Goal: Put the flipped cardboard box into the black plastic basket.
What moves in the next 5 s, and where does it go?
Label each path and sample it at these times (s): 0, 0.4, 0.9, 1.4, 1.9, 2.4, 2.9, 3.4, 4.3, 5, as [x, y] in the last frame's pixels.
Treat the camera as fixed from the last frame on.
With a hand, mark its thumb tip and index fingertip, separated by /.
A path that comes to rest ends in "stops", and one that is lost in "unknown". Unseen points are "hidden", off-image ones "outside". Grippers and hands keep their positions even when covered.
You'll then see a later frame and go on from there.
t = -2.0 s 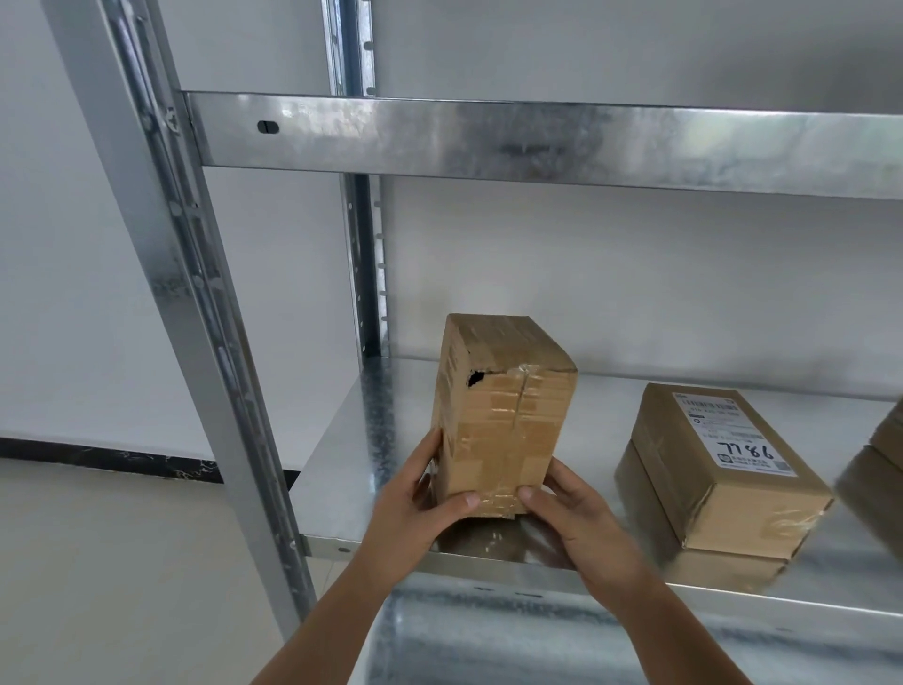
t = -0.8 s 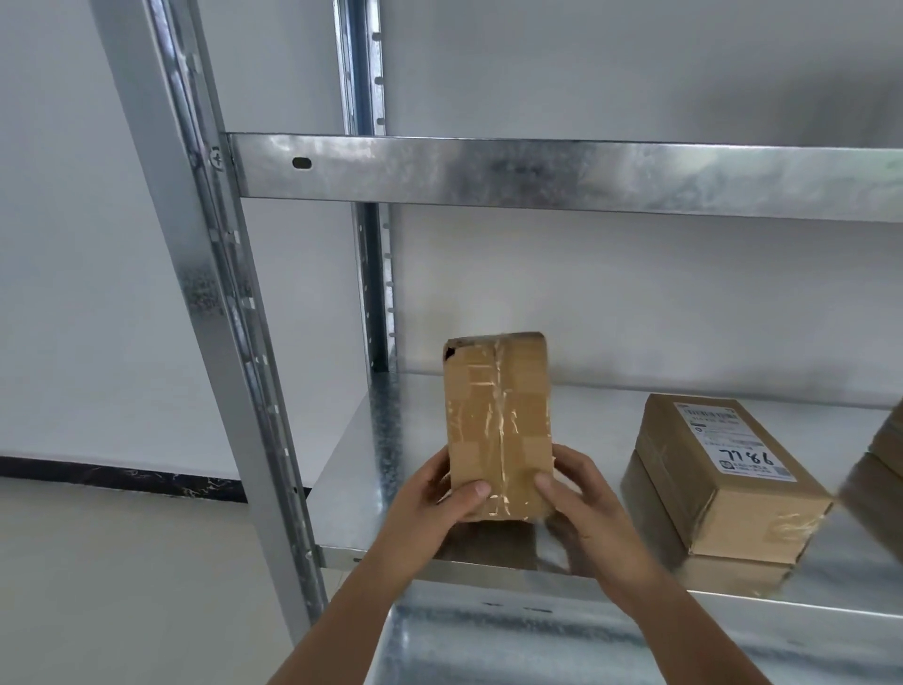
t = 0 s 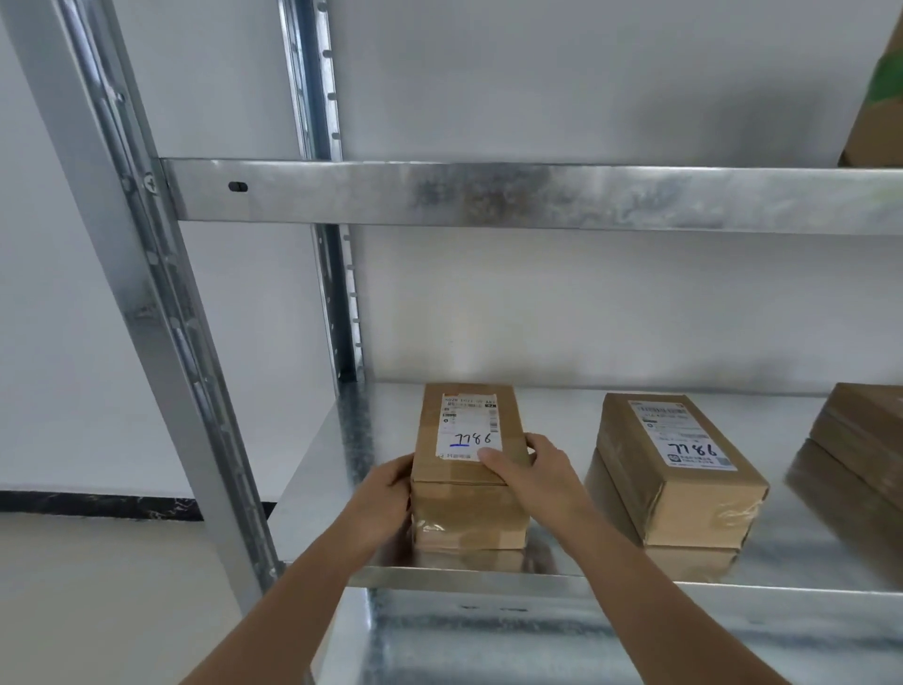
taped cardboard box with torn corner: [470, 463] [471, 465] [467, 447] [518, 456] hidden hidden hidden hidden hidden hidden
left hand: [411, 483]/[444, 462] [435, 429]/[446, 436] [438, 429]/[455, 431] [429, 341]/[479, 415] unknown
right hand: [475, 445]/[505, 434] [513, 445]/[496, 449] [511, 431]/[490, 435] [629, 388]/[558, 418] unknown

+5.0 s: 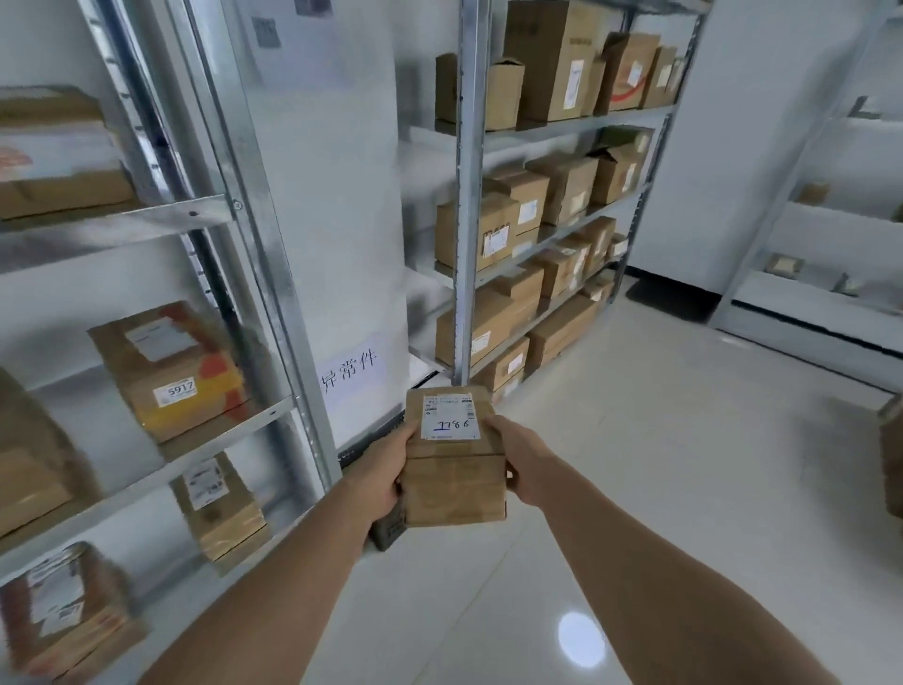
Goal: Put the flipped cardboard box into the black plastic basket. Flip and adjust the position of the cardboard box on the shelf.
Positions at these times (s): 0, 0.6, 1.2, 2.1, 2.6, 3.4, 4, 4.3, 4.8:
taped cardboard box with torn corner: [453, 455] [432, 342] [392, 317] [375, 442] [366, 460] [374, 444] stops
left hand: [421, 420]/[439, 434] [402, 340]/[413, 348] [366, 317]/[378, 325] [361, 455]/[367, 450] [355, 475]/[353, 467] [337, 393]/[328, 394] [353, 281]/[361, 267] [346, 290]/[361, 277] [255, 404]/[239, 415]
right hand: [481, 417]/[471, 432] [442, 330]/[437, 340] [398, 313]/[393, 322] [382, 436]/[375, 441] [373, 455]/[367, 453] [363, 381]/[359, 382] [387, 256]/[375, 263] [385, 258]/[378, 270] [286, 337]/[273, 347]

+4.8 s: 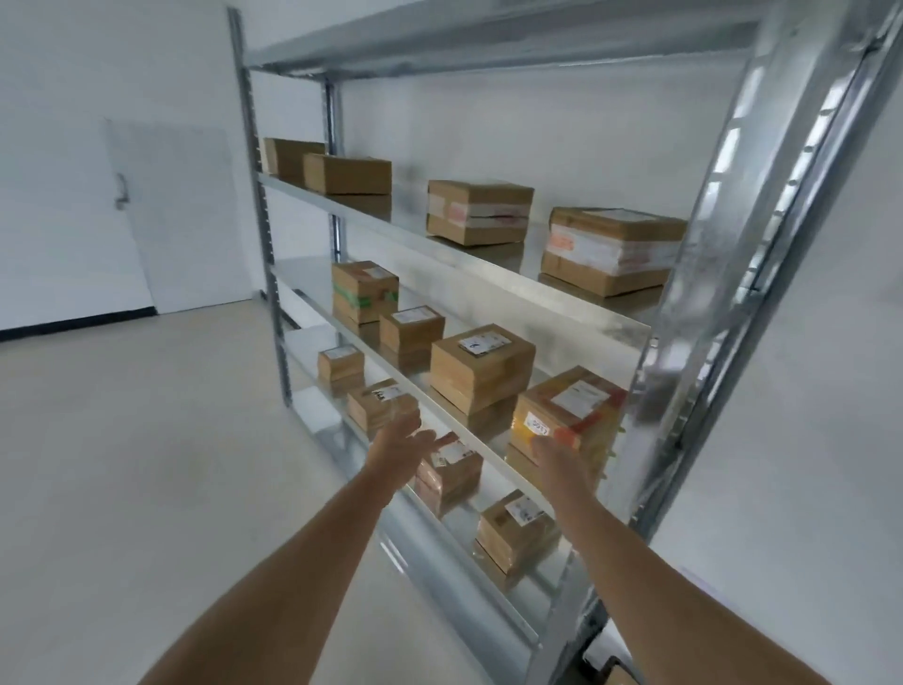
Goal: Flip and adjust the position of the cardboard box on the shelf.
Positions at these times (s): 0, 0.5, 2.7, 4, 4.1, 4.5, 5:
left hand: [437, 430]/[436, 427] [249, 353]/[247, 343] [281, 296]/[287, 298] [319, 360]/[326, 356] stops
right hand: [539, 445]/[529, 441] [354, 351]/[354, 363] [292, 297]/[283, 292] [328, 364]/[336, 364] stops

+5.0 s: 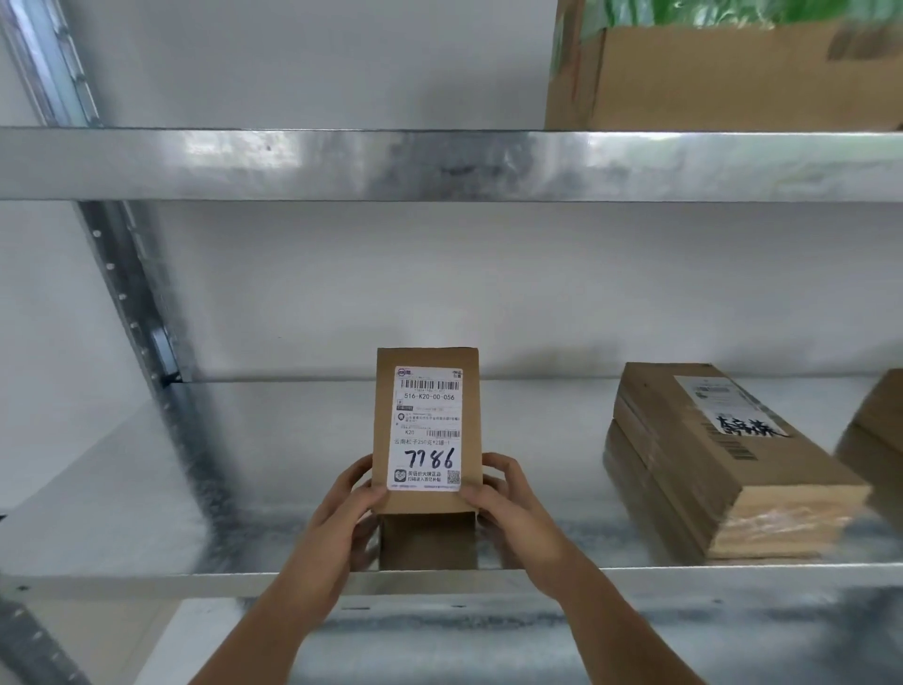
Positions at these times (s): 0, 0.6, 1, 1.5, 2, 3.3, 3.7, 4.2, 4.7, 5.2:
left hand: [384, 483]/[386, 457] [390, 478]/[389, 456] [379, 458]/[390, 451] [393, 474]/[406, 461] [368, 462]/[398, 465] [360, 472]/[374, 451] [359, 471]/[371, 449] [375, 465]/[371, 451] [376, 463]/[390, 452] [376, 462]/[392, 453]
right hand: [458, 484]/[468, 460] [491, 458]/[471, 449] [491, 466]/[468, 452] [461, 474]/[450, 450] [470, 473]/[456, 453] [479, 477]/[464, 470] [479, 473]/[464, 465] [468, 471]/[459, 466] [480, 475]/[466, 456] [478, 473]/[466, 451]

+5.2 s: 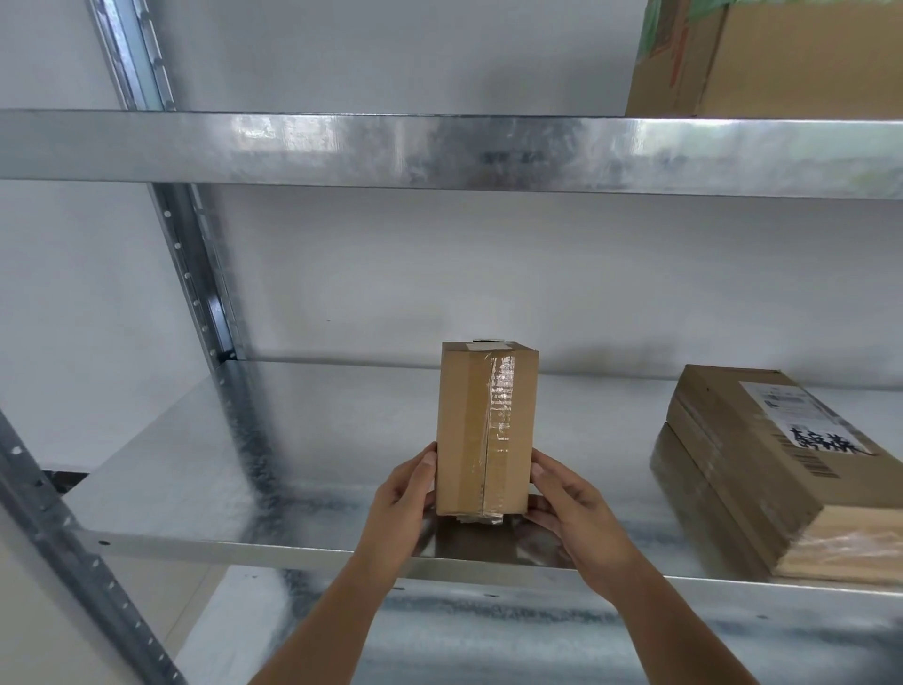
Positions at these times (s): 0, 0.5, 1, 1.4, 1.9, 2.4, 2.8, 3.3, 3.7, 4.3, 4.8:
small cardboard box with white 7786 label: [487, 428] [490, 427] [506, 414] [498, 427] [497, 428] [496, 421] [504, 426] [494, 393] [486, 433] [474, 432] [480, 445]
left hand: [432, 450]/[448, 442] [431, 454]/[443, 430] [443, 442]/[458, 428] [438, 450]/[449, 432] [438, 450]/[450, 432] [434, 430]/[457, 435] [443, 439]/[459, 426] [430, 413]/[451, 410] [424, 417]/[448, 401] [411, 417]/[447, 411] [438, 444]/[463, 469]
right hand: [532, 468]/[520, 445] [534, 465]/[515, 453] [540, 463]/[521, 451] [535, 465]/[518, 447] [537, 466]/[518, 447] [542, 455]/[523, 446] [546, 465]/[524, 453] [560, 419]/[528, 405] [541, 428]/[515, 406] [530, 423]/[511, 398] [507, 434]/[492, 417]

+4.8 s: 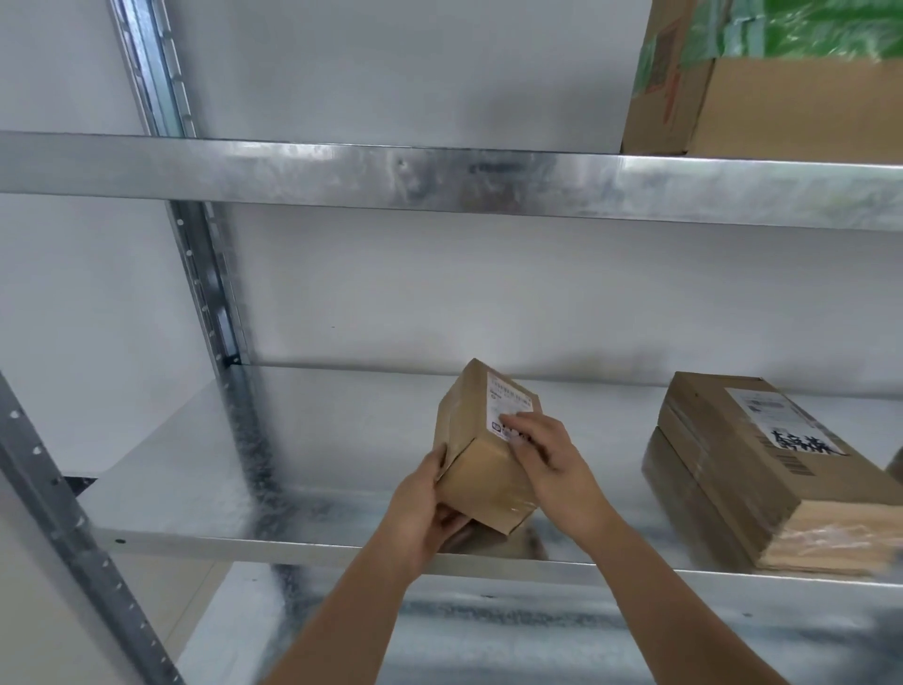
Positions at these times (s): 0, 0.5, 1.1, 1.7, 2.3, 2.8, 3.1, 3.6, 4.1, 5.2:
small cardboard box with white 7786 label: [487, 445] [496, 457] [492, 455] [492, 455] [493, 453] [499, 443] [493, 448] [494, 450] [494, 448] [497, 461]
left hand: [446, 444]/[469, 469] [438, 436]/[461, 451] [488, 425]/[467, 455] [482, 429]/[470, 445] [486, 422]/[475, 451] [457, 424]/[452, 395] [489, 406]/[478, 433] [494, 419]/[479, 441] [489, 409]/[478, 437] [489, 433]/[464, 459]
right hand: [513, 435]/[499, 418] [510, 426]/[545, 420] [501, 424]/[498, 444] [500, 431]/[501, 442] [502, 433]/[503, 451] [520, 407]/[540, 407] [504, 417]/[510, 435] [506, 424]/[509, 437] [507, 411]/[508, 429] [507, 438]/[524, 454]

